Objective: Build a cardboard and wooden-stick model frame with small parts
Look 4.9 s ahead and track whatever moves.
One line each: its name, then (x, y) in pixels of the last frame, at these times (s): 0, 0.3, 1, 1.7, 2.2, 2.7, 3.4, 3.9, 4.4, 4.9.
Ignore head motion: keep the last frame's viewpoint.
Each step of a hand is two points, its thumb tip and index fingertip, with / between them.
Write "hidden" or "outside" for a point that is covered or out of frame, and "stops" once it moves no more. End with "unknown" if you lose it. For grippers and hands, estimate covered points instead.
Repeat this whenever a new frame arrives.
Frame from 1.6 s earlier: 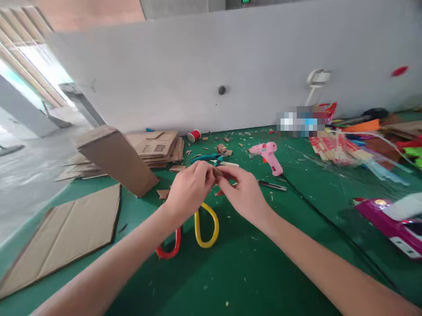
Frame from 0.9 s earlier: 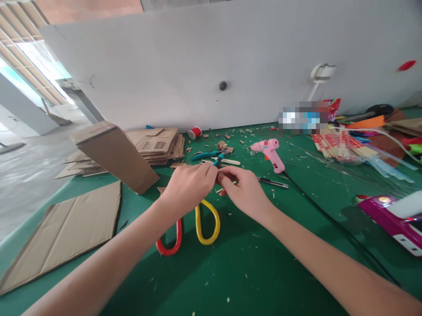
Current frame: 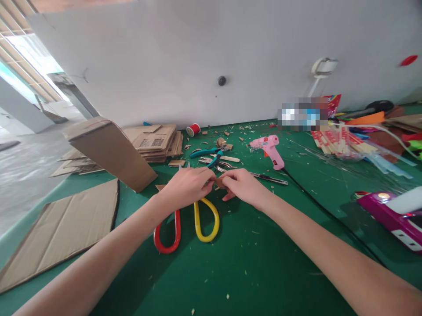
small cardboard piece: (219, 183) (218, 182) (218, 184) (220, 177) (221, 170) (216, 173) (210, 179) hidden hidden hidden
red and yellow scissors: (187, 208) (187, 208) (187, 208) (187, 208) (187, 208) (187, 208) (187, 208) (173, 190) (169, 188) (169, 188)
left hand: (209, 182)/(211, 182) (210, 181)/(211, 182) (208, 181)/(207, 187) (204, 170)/(202, 172) (209, 177)/(201, 180) (213, 172)/(218, 172) (220, 182)/(220, 183) (214, 207)/(215, 209) (223, 196)/(224, 195) (224, 199)/(227, 200)
right hand: (222, 182)/(219, 189) (219, 184)/(218, 189) (217, 181)/(220, 188) (218, 177)/(217, 181) (222, 173)/(218, 171) (216, 177)/(213, 176) (230, 179)/(230, 181) (252, 140)/(250, 145) (303, 151)/(298, 151) (308, 152)/(298, 153)

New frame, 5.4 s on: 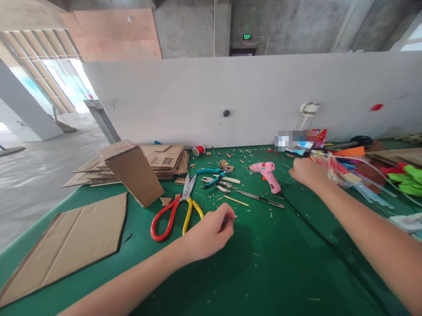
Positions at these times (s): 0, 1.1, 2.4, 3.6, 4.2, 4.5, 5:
small cardboard piece: (226, 220) (221, 203) (221, 204) (220, 203) (220, 205) (222, 205) (221, 208)
thin clear plastic string: hidden (295, 148) (262, 205) (286, 229) (284, 221) (285, 219) (284, 217)
left hand: (231, 224)/(235, 223) (228, 206)/(227, 201) (224, 203)/(228, 204) (227, 203)/(229, 199) (227, 207)/(229, 202) (229, 209)/(231, 200) (229, 214)/(230, 202)
right hand: (292, 169)/(292, 167) (297, 143)/(292, 144) (231, 205)/(229, 210) (228, 211)/(229, 222) (229, 214)/(237, 223) (230, 215)/(230, 222) (231, 217)/(228, 222)

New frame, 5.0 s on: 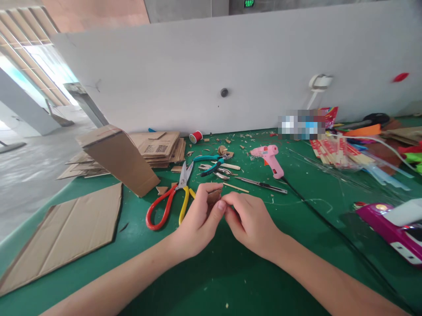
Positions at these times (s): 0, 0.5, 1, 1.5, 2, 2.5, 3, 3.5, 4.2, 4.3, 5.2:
small cardboard piece: (214, 197) (215, 199) (210, 188) (213, 193) (216, 190) (218, 190) (216, 192) (215, 195) (214, 198) (215, 199) (217, 191)
thin clear plastic string: (287, 205) (285, 199) (281, 193) (280, 194) (279, 195) (275, 195) (272, 197) (271, 200) (271, 202) (271, 202) (274, 203)
left hand: (223, 202)/(224, 190) (210, 197)/(222, 191) (214, 195)/(216, 178) (216, 200)/(220, 185) (217, 194)/(219, 181) (221, 193)/(223, 189) (220, 195)/(222, 191) (219, 195)/(218, 195) (217, 197)/(218, 198) (217, 197)/(218, 198) (220, 195)/(215, 187)
right hand: (226, 205)/(223, 211) (225, 210)/(220, 215) (229, 205)/(224, 209) (228, 204)/(222, 207) (228, 200)/(223, 204) (227, 198)/(222, 203) (226, 195)/(223, 203) (223, 199)/(222, 208) stops

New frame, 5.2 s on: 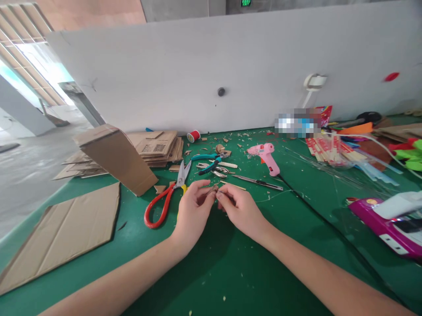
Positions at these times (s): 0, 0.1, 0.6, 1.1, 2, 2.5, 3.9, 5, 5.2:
small cardboard piece: (214, 189) (214, 188) (214, 189) (217, 190) (218, 188) (206, 175) (217, 189) (206, 181) (206, 182)
pink hot glue gun: (264, 154) (264, 154) (264, 154) (264, 154) (264, 154) (264, 154) (265, 152) (252, 173) (251, 174)
thin clear plastic string: (269, 198) (269, 198) (268, 196) (273, 196) (278, 193) hidden hidden hidden hidden
left hand: (217, 192)/(212, 185) (218, 192)/(214, 185) (216, 191)/(214, 189) (213, 195)/(218, 196) (212, 192)/(214, 188) (204, 180)/(201, 179) (214, 193)/(216, 190) (204, 185)/(202, 186) (204, 185)/(202, 187)
right hand: (218, 194)/(219, 202) (219, 192)/(219, 196) (219, 195)/(217, 187) (226, 202)/(222, 194) (229, 200)/(221, 197) (226, 205)/(219, 208) (265, 164)/(269, 167) (249, 187)/(256, 191) (249, 189)/(256, 192)

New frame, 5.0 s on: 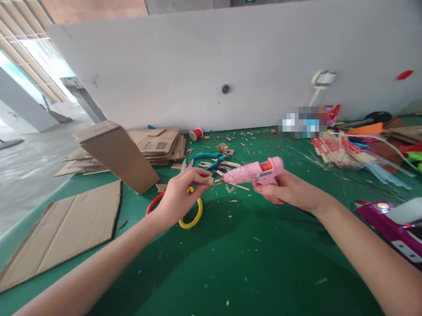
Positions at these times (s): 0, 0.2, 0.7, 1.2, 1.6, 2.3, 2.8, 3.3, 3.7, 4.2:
pink hot glue gun: (258, 173) (258, 175) (259, 174) (259, 174) (259, 174) (258, 175) (258, 175) (266, 158) (268, 155) (259, 163)
left hand: (208, 185)/(205, 186) (208, 185)/(206, 187) (208, 186)/(207, 187) (209, 186)/(209, 186) (208, 186)/(209, 187) (208, 186)/(209, 187) (209, 187)/(209, 188) (209, 186)/(212, 180) (206, 188)/(208, 185) (208, 188)/(209, 185)
right hand: (255, 188)/(262, 193) (255, 190)/(262, 193) (256, 189)/(265, 193) (256, 188)/(265, 193) (256, 191)/(268, 196) (255, 190)/(268, 195) (256, 191)/(270, 196) (257, 173)/(257, 176) (260, 170)/(258, 170) (252, 175)/(264, 185)

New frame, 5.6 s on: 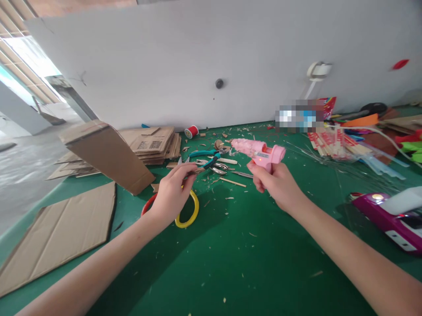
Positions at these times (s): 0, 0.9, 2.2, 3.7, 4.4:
pink hot glue gun: (260, 153) (242, 187) (241, 189) stops
left hand: (194, 175)/(198, 169) (196, 178)/(193, 175) (196, 179)/(194, 176) (196, 178)/(192, 178) (198, 181)/(194, 184)
right hand: (249, 165)/(254, 178) (231, 200)/(233, 206) (232, 200)/(237, 208) (230, 203)/(231, 208) (229, 202)/(231, 203)

